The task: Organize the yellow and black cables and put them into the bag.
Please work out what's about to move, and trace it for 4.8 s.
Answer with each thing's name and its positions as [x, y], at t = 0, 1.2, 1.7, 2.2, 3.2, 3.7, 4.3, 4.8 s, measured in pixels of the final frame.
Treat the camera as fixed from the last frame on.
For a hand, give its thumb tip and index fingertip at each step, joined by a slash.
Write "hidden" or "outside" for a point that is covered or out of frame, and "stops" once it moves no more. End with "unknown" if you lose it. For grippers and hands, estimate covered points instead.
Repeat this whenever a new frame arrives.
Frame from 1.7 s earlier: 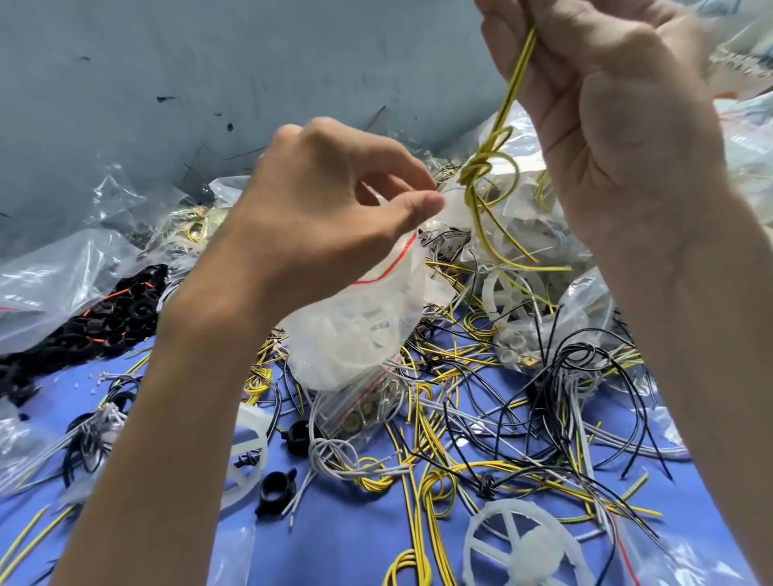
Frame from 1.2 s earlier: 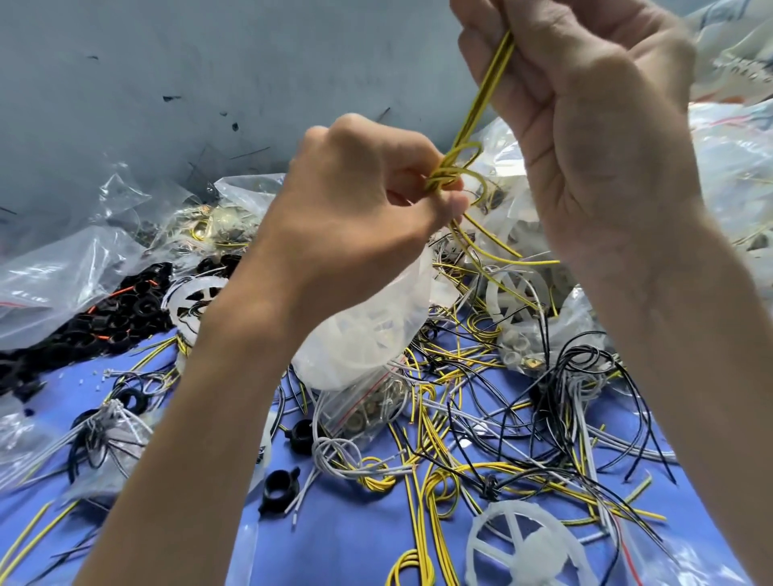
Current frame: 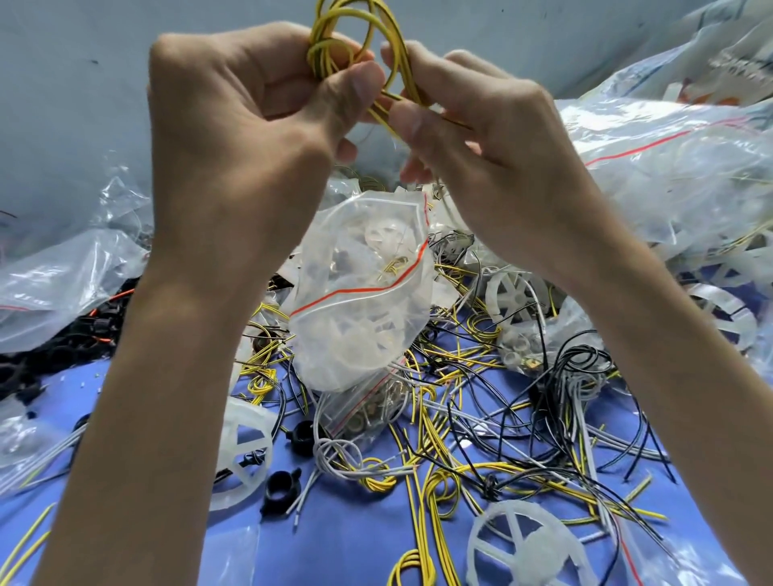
yellow cable bundle: [356, 48] [357, 48] [315, 40] [401, 69] [421, 120] [393, 133] [357, 149] [366, 289]
clear zip bag with white plastic wheels: [362, 290] [362, 290] [362, 290] [362, 290] [362, 290] [362, 290] [379, 294] [368, 301]
left hand: [388, 54]/[394, 67] [410, 42]/[386, 34] unknown
right hand: [393, 98]/[370, 63] [377, 110]/[419, 165] [403, 80]/[386, 146] [423, 102]/[404, 114] [439, 110]/[403, 104] unknown

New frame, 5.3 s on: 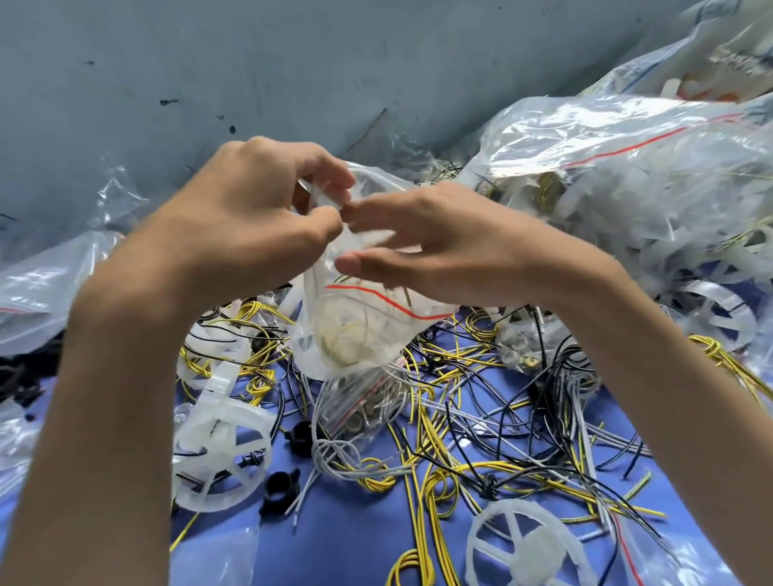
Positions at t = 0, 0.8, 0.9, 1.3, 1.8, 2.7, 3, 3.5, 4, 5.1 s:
black cable bundle: [489, 399] [489, 399] [489, 399] [489, 399] [489, 399] [458, 384] [451, 358] [449, 202] [424, 116] [375, 139]
clear zip bag with white plastic wheels: [360, 284] [338, 267] [338, 266] [348, 273] [349, 270] [342, 266] [343, 267] [339, 270] [352, 282] [352, 282]
left hand: [336, 211]/[364, 187] [280, 175]/[299, 174] [282, 178]/[301, 177] [325, 183]/[338, 175] [301, 180]/[326, 181] [290, 172]/[314, 177] [289, 172]/[315, 174] [295, 177]/[319, 188] [340, 145]/[351, 122] [358, 138]/[367, 85]
right hand: [331, 260]/[327, 216] [377, 229]/[371, 232] [395, 231]/[378, 225] [364, 261]/[334, 258] [402, 201]/[419, 228] [427, 370]/[413, 344] [436, 327]/[421, 338] [440, 156]/[403, 164] [415, 138]/[395, 88] [408, 132]/[384, 137]

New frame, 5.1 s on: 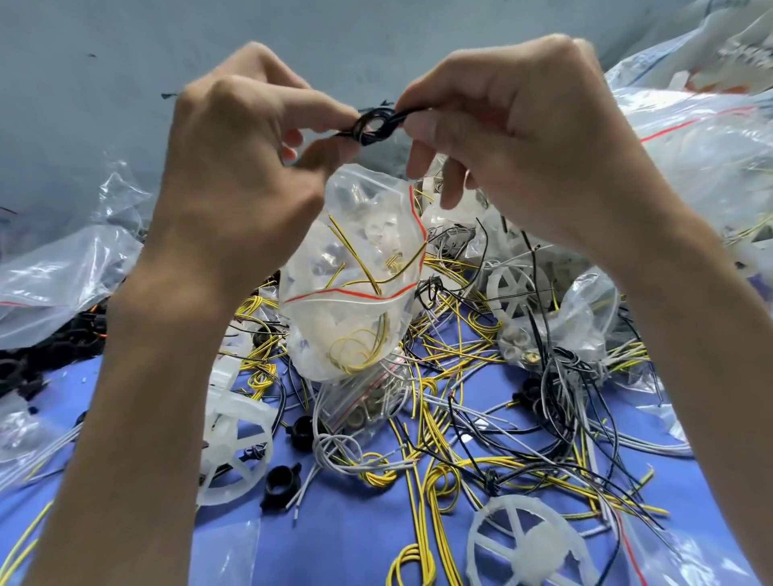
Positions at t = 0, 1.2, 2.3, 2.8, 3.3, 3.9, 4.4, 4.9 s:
black cable bundle: [377, 124] [333, 107] [316, 100] [349, 116] [373, 134] [429, 145] [490, 71] [532, 30]
left hand: [360, 128]/[370, 74] [326, 81]/[345, 59] [344, 85]/[355, 65] [373, 111]/[387, 85] [397, 116]/[407, 108] [430, 63]/[413, 98] [495, 209]/[479, 189] [497, 261]/[480, 192]
right hand: [411, 123]/[386, 128] [381, 126]/[360, 126] [377, 121]/[356, 118] [386, 143]/[368, 153] [408, 134]/[393, 155] [423, 118]/[410, 97] [476, 43]/[483, 58] outside/[570, 1]

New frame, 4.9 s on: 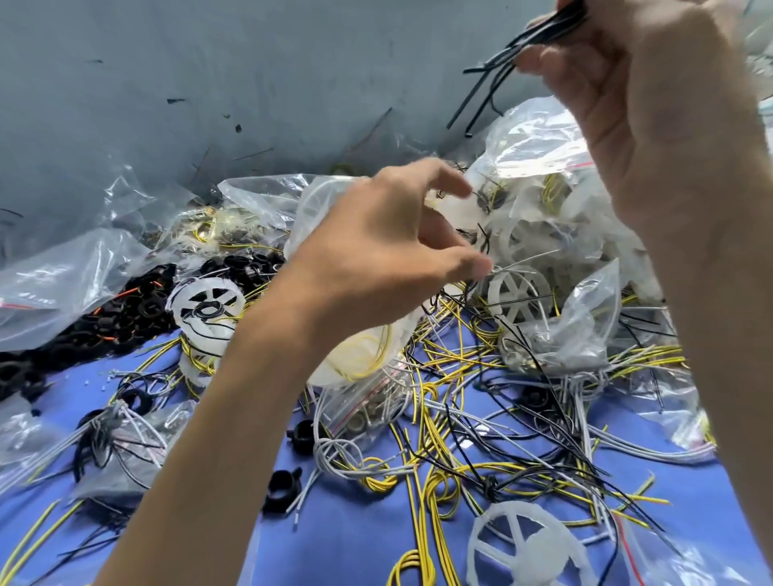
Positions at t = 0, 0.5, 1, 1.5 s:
black cable bundle: [531, 42] [479, 82] [394, 225] [358, 238]
clear zip bag with white plastic wheels: [360, 314] [346, 288] [365, 298] [358, 290]
left hand: [497, 267]/[481, 199] [390, 221]/[373, 199] [325, 236]/[390, 189] [344, 192]/[379, 154]
right hand: [569, 6]/[570, 14] [471, 52]/[482, 41] [360, 243]/[355, 230] [337, 241]/[337, 226]

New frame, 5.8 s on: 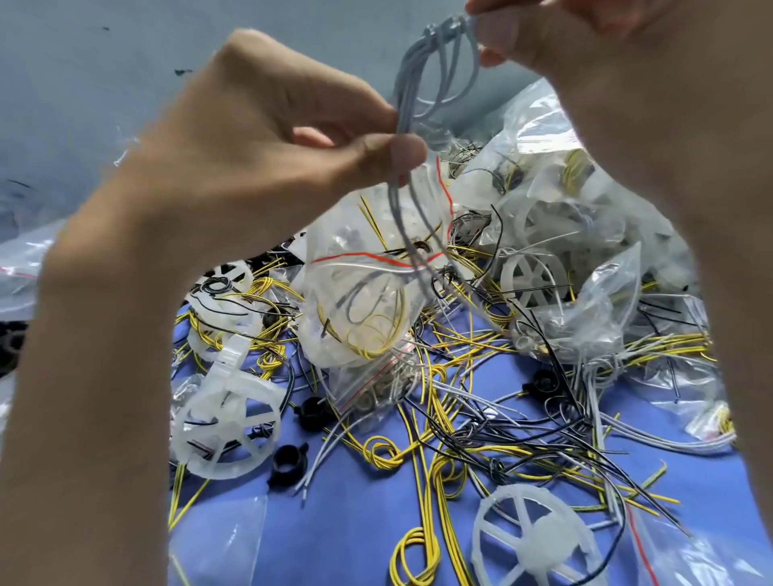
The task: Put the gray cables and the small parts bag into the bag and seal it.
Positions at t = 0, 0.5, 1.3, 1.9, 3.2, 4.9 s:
yellow cable bundle: [366, 326] [366, 326] [366, 326] [366, 326] [366, 326] [345, 325]
black cable bundle: [386, 278] [386, 278] [386, 278] [386, 278] [386, 278] [343, 289]
gray cable bundle: hidden hidden [379, 77] [476, 62] [366, 288] [332, 282]
clear zip bag with white plastic wheels: [372, 266] [372, 266] [372, 266] [372, 266] [366, 264] [351, 245]
black plastic ring: [545, 385] [545, 385] [545, 385] [545, 385] [545, 385] [551, 402]

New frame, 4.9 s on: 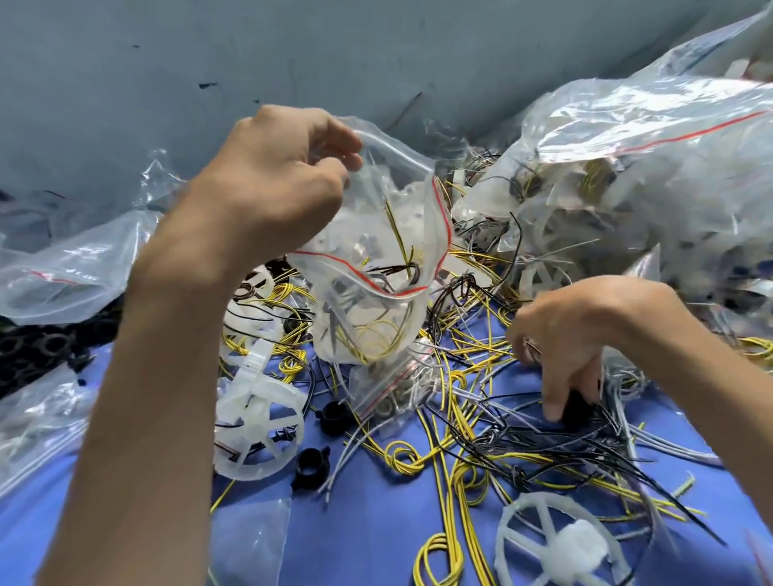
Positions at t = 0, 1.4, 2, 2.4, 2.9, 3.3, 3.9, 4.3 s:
yellow cable bundle: [372, 332] [382, 330] [454, 293] [343, 237] [349, 341] stops
black cable bundle: [362, 296] [371, 301] [488, 228] [364, 143] hidden hidden hidden hidden
gray cable bundle: [356, 290] [373, 295] [452, 252] [341, 192] hidden hidden hidden hidden
clear zip bag with white plastic wheels: [374, 254] [388, 254] [452, 234] [344, 198] [366, 338] [361, 356] stops
black plastic ring: [576, 411] [403, 320] [470, 284] [357, 223] hidden hidden hidden hidden
small clear bag of metal parts: [628, 356] [628, 356] [628, 356] [628, 356] [601, 331] [553, 266] [534, 225] [464, 150]
left hand: [329, 164]/[375, 146] [368, 163]/[397, 131] [479, 209]/[443, 207] [308, 78]/[294, 95] [460, 229]/[445, 240] [496, 242]/[476, 245] [477, 192]/[468, 202] [390, 103]/[407, 156]
right hand: [552, 411]/[539, 381] [397, 272]/[401, 264] [489, 71]/[478, 122] [537, 265]/[492, 210] [599, 320]/[572, 310] [507, 213]/[515, 219] [489, 92]/[511, 99] [489, 158]/[511, 75]

